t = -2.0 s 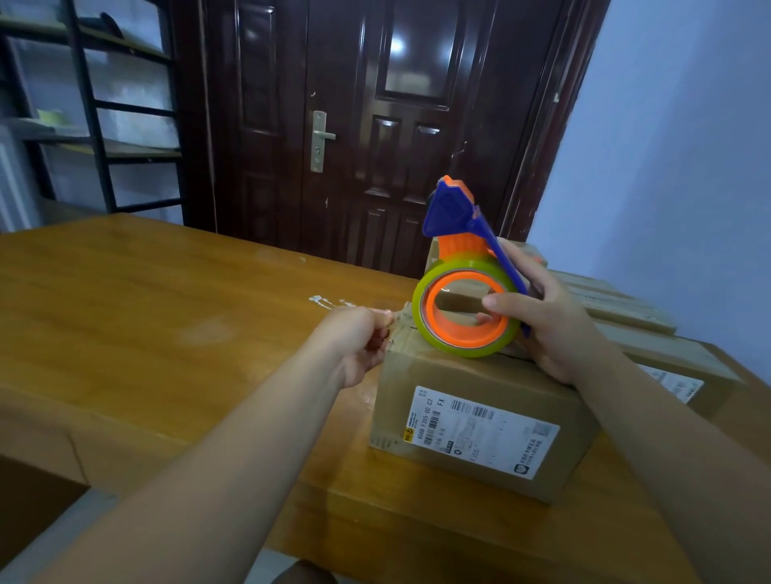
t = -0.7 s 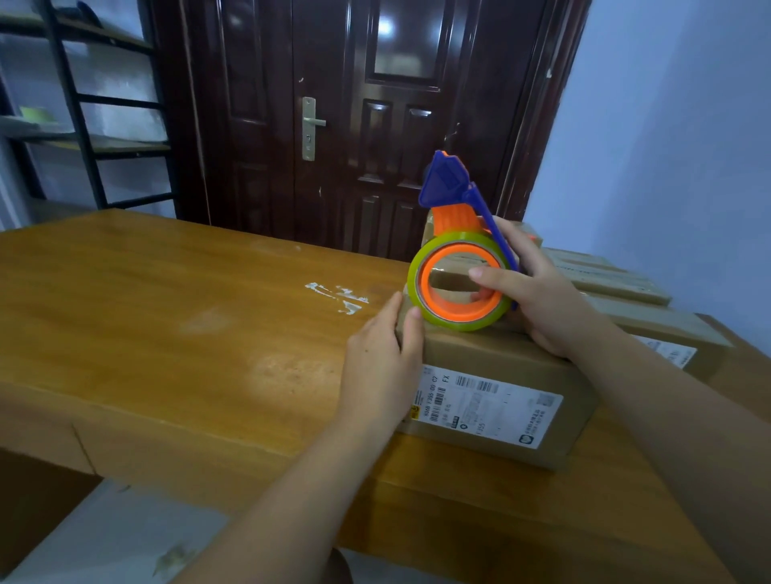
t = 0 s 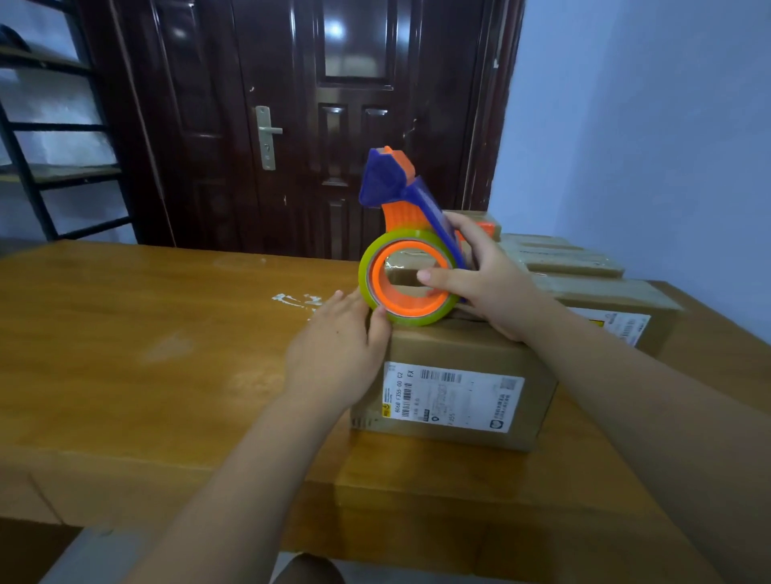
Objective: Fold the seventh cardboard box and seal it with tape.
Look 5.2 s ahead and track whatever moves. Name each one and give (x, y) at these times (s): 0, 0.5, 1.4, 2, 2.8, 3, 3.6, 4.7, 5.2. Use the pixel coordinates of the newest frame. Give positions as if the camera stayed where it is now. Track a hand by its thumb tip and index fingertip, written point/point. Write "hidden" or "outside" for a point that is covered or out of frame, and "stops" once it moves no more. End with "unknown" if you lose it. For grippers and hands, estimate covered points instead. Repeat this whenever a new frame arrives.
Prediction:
cardboard box with white shipping label: (453, 376) (454, 369) (466, 371) (469, 372) (442, 375) (430, 375) stops
blue and orange tape dispenser with yellow roll: (410, 247) (446, 253) (468, 253) (508, 261) (525, 252) (498, 250) (489, 254) (567, 288) (581, 318)
left hand: (378, 302)/(377, 305) (374, 302)/(371, 273) (444, 317)/(397, 275) (441, 315)/(406, 275) (398, 314)/(372, 281) (409, 307)/(384, 256) (435, 317)/(395, 278) (434, 317)/(397, 292) (457, 327)/(400, 284)
right hand: (413, 271)/(427, 214) (458, 273)/(442, 194) (463, 247)/(452, 175) (503, 257)/(489, 193) (540, 263)/(562, 199) (508, 255)/(538, 196) (484, 246)/(477, 185) (561, 271)/(538, 218) (573, 313)/(546, 254)

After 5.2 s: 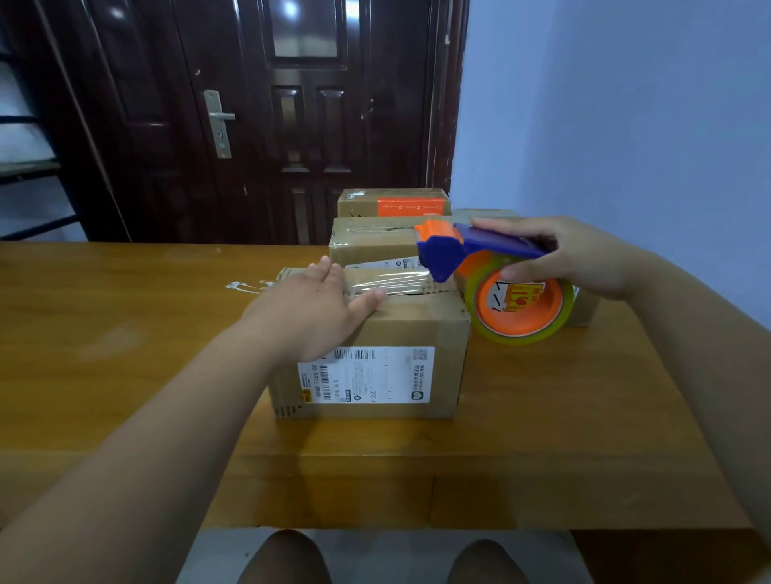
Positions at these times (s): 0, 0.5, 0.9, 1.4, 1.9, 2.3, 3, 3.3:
cardboard box with white shipping label: (367, 344) (368, 344) (336, 342) (286, 342) (272, 335) stops
blue and orange tape dispenser with yellow roll: (502, 277) (501, 293) (475, 302) (426, 304) (434, 302) (460, 298) (454, 323) (458, 319)
left hand: (386, 293)/(342, 258) (372, 287)/(342, 257) (382, 293)/(374, 281) (375, 330)/(343, 292) (350, 325)/(330, 276) (345, 329)/(330, 276) (347, 327)/(330, 281) (393, 345)/(367, 266)
right hand: (494, 272)/(469, 218) (500, 298)/(478, 235) (476, 304)/(466, 250) (402, 314)/(409, 240) (416, 308)/(425, 247) (450, 293)/(461, 217) (431, 302)/(403, 262) (416, 294)/(393, 258)

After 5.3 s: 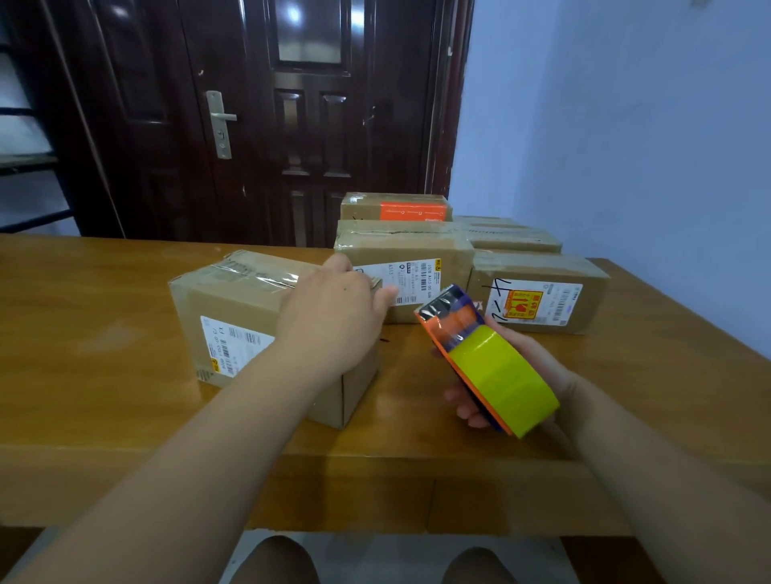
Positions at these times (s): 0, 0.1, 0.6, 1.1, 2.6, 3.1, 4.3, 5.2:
cardboard box with white shipping label: (277, 331) (279, 333) (276, 343) (269, 332) (255, 318) stops
blue and orange tape dispenser with yellow roll: (488, 361) (487, 355) (460, 353) (427, 346) (387, 330) (392, 357) (432, 367) (385, 266)
left hand: (395, 273)/(375, 275) (379, 274)/(369, 276) (352, 289)/(349, 290) (289, 317)/(312, 292) (343, 309)/(354, 307) (341, 324)/(341, 305) (334, 355)/(328, 354) (211, 261)/(207, 281)
right hand: (468, 318)/(425, 364) (479, 304)/(435, 346) (465, 306)/(422, 346) (438, 290)/(399, 328) (392, 322)/(411, 273) (391, 365)/(406, 297) (418, 405)/(448, 320) (368, 280)/(378, 203)

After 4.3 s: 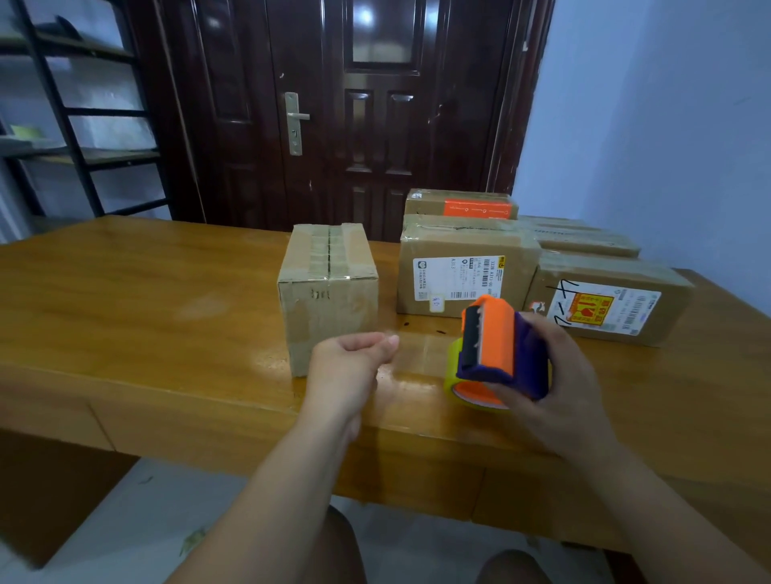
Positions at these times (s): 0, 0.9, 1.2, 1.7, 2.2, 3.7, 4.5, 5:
cardboard box with white shipping label: (328, 296) (328, 296) (328, 296) (328, 296) (328, 296) (328, 296) (296, 293) (294, 293)
blue and orange tape dispenser with yellow roll: (494, 355) (458, 252) (423, 253) (425, 264) (438, 268) (417, 309) (388, 309) (399, 270)
left hand: (397, 336)/(391, 334) (302, 240)/(299, 256) (271, 243)/(276, 264) (254, 248)/(260, 273) (269, 251)/(270, 277) (274, 290)/(270, 271) (313, 312)/(310, 263) (310, 299)/(306, 264)
right hand: (478, 389)/(513, 312) (442, 264)/(456, 193) (403, 263)/(407, 191) (404, 265)/(407, 201) (422, 268)/(422, 209) (411, 291)/(407, 266) (379, 287)/(385, 264) (375, 251)/(379, 207)

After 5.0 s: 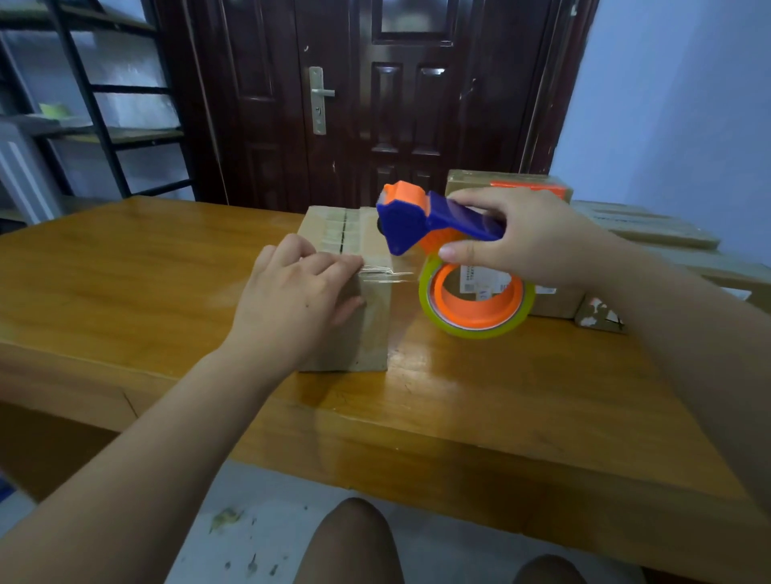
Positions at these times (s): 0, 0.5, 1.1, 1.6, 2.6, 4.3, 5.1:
blue and orange tape dispenser with yellow roll: (461, 263) (486, 269) (524, 313) (528, 307) (500, 286) (534, 354) (515, 367)
left hand: (359, 293)/(353, 254) (333, 295)/(349, 253) (347, 280)/(356, 248) (380, 303)/(355, 259) (428, 308)/(372, 276) (387, 270)/(379, 252) (377, 281)/(378, 243)
right hand: (441, 241)/(436, 190) (472, 257)/(467, 211) (502, 310)/(483, 243) (481, 302)/(457, 234) (440, 280)/(454, 276) (510, 320)/(507, 346) (495, 249)/(496, 241)

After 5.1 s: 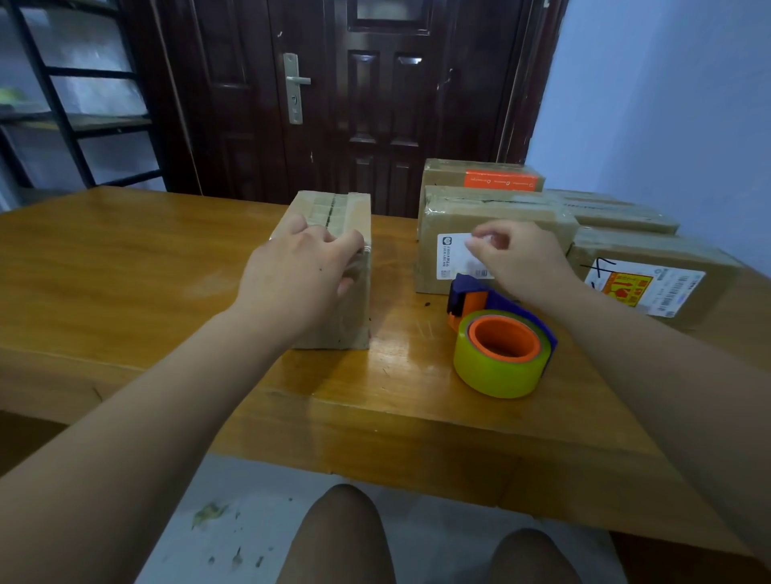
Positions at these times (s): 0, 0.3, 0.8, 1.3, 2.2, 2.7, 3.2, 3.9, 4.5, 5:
left hand: (353, 267)/(353, 229) (350, 267)/(340, 232) (351, 265)/(342, 231) (349, 260)/(342, 229) (251, 249)/(273, 227) (270, 264)/(277, 245) (283, 270)/(273, 248) (303, 268)/(274, 247) (290, 250)/(272, 253) (274, 248)/(275, 247)
right hand: (469, 234)/(470, 226) (421, 233)/(385, 214) (439, 246)/(412, 214) (360, 311)/(386, 238) (373, 256)/(351, 227) (361, 261)/(351, 229) (334, 277)/(349, 229) (341, 258)/(355, 230) (344, 256)/(345, 230) (363, 246)/(349, 224)

